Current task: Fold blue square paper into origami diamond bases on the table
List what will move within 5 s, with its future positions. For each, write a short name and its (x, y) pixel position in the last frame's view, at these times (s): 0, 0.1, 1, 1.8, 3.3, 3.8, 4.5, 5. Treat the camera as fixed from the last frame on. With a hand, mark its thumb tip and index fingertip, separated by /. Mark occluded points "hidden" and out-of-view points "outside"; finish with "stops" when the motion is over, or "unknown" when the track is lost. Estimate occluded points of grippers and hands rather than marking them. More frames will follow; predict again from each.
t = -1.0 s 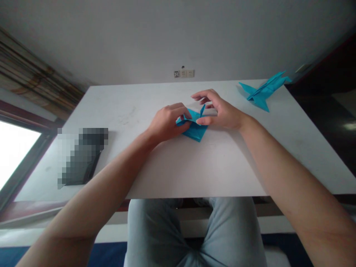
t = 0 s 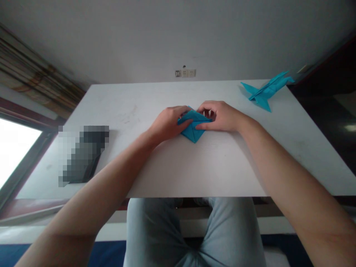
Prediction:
partly folded blue origami paper: (194, 125) (193, 125) (192, 119) (192, 113) (194, 119) (195, 122) (196, 120) (197, 125)
left hand: (190, 121)/(192, 115) (189, 121)/(190, 114) (185, 112)/(182, 115) (188, 119)/(190, 112) (195, 131)/(192, 110) (191, 133)/(198, 119) (192, 136)/(187, 105) (192, 123)/(193, 121)
right hand: (194, 129)/(199, 119) (196, 125)/(200, 120) (195, 116)/(194, 111) (203, 109)/(203, 107) (193, 112)/(198, 106) (193, 123)/(197, 106) (197, 99)/(207, 112) (197, 112)/(201, 91)

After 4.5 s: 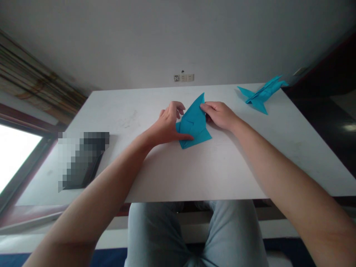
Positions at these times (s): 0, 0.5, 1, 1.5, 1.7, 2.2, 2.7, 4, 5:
partly folded blue origami paper: (194, 124) (195, 128) (197, 135) (197, 137) (198, 138) (196, 132) (198, 126) (185, 109) (190, 124)
left hand: (191, 139)/(185, 110) (190, 127)/(192, 125) (191, 140)/(198, 120) (192, 153)/(200, 128) (190, 155)/(199, 126) (191, 149)/(192, 118) (196, 133)/(189, 123) (179, 90)/(186, 108) (184, 124)/(186, 115)
right hand: (195, 104)/(205, 116) (195, 116)/(199, 95) (194, 119)/(191, 105) (203, 110)/(204, 108) (204, 107)/(206, 108) (195, 112)/(202, 100) (193, 113)/(194, 109) (188, 111)/(186, 108) (193, 125)/(191, 119)

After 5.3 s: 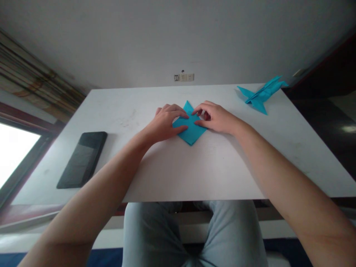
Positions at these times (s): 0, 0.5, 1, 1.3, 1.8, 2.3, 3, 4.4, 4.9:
left hand: (186, 127)/(188, 119) (188, 133)/(192, 120) (187, 137)/(190, 130) (190, 140)/(188, 130) (188, 133)/(185, 128) (187, 142)/(188, 120) (182, 125)/(174, 114) (189, 136)/(196, 123) (186, 125)/(185, 114)
right hand: (194, 125)/(192, 117) (193, 114)/(193, 116) (195, 125)/(196, 120) (199, 133)/(198, 129) (194, 121)/(198, 120) (191, 128)/(190, 121) (191, 126)/(186, 122) (194, 126)/(193, 120) (193, 130)/(190, 116)

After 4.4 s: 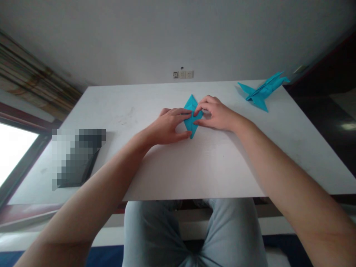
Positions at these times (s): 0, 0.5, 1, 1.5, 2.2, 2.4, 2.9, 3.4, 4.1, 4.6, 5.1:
partly folded blue origami paper: (192, 117) (191, 121) (189, 123) (190, 125) (192, 128) (192, 127) (190, 126) (190, 124) (190, 125) stops
left hand: (189, 134)/(196, 121) (185, 123)/(185, 111) (185, 127)/(182, 114) (183, 122)/(185, 112) (186, 132)/(189, 129) (189, 133)/(190, 130) (190, 135)/(191, 118) (187, 122)/(185, 107) (186, 117)/(181, 123) (187, 145)/(181, 131) (189, 142)/(187, 133)
right hand: (194, 123)/(193, 117) (193, 128)/(189, 113) (191, 125)/(192, 115) (189, 125)/(193, 118) (195, 129)/(196, 125) (194, 129)/(195, 126) (194, 136)/(189, 113) (191, 131)/(192, 120) (188, 125)/(190, 122) (196, 132)/(203, 130) (199, 136)/(200, 131)

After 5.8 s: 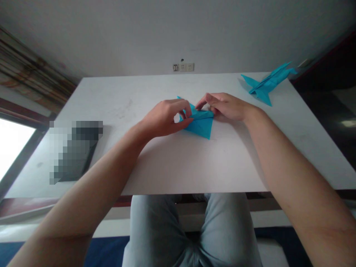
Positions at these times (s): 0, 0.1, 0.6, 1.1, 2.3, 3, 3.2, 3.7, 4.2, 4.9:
partly folded blue origami paper: (197, 121) (197, 119) (195, 118) (193, 113) (190, 107) (189, 109) (188, 109) (188, 110) (187, 114) (189, 115)
left hand: (188, 119)/(188, 119) (186, 116)/(185, 114) (182, 117)/(186, 107) (182, 110)/(182, 104) (189, 123)/(198, 102) (189, 126)/(196, 98) (188, 127)/(195, 97) (188, 126)/(190, 94) (192, 121)/(193, 104) (186, 130)/(195, 114)
right hand: (203, 94)/(199, 112) (203, 97)/(200, 112) (195, 115)/(199, 111) (193, 113)/(194, 110) (199, 114)/(196, 106) (197, 110)/(196, 106) (195, 112)/(195, 106) (195, 109)/(193, 96) (192, 114)/(192, 96) (195, 111)/(194, 86)

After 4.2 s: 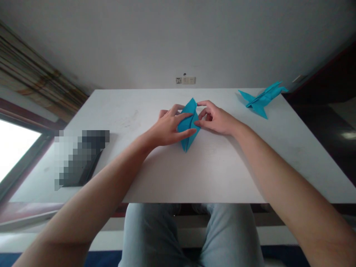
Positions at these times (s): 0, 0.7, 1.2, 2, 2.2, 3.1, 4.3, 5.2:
partly folded blue origami paper: (189, 125) (190, 126) (189, 126) (188, 123) (189, 122) (191, 120) (192, 119) (195, 118)
left hand: (193, 131)/(193, 116) (187, 140)/(195, 124) (190, 140)/(193, 123) (193, 133)/(192, 127) (196, 136)/(197, 121) (194, 126)/(190, 123) (194, 129)/(198, 122) (191, 127)/(191, 117)
right hand: (193, 124)/(193, 108) (196, 122)/(195, 100) (196, 127)/(194, 109) (198, 131)/(196, 122) (198, 133)/(191, 123) (196, 127)/(197, 120) (199, 130)/(199, 126) (199, 107)/(205, 118)

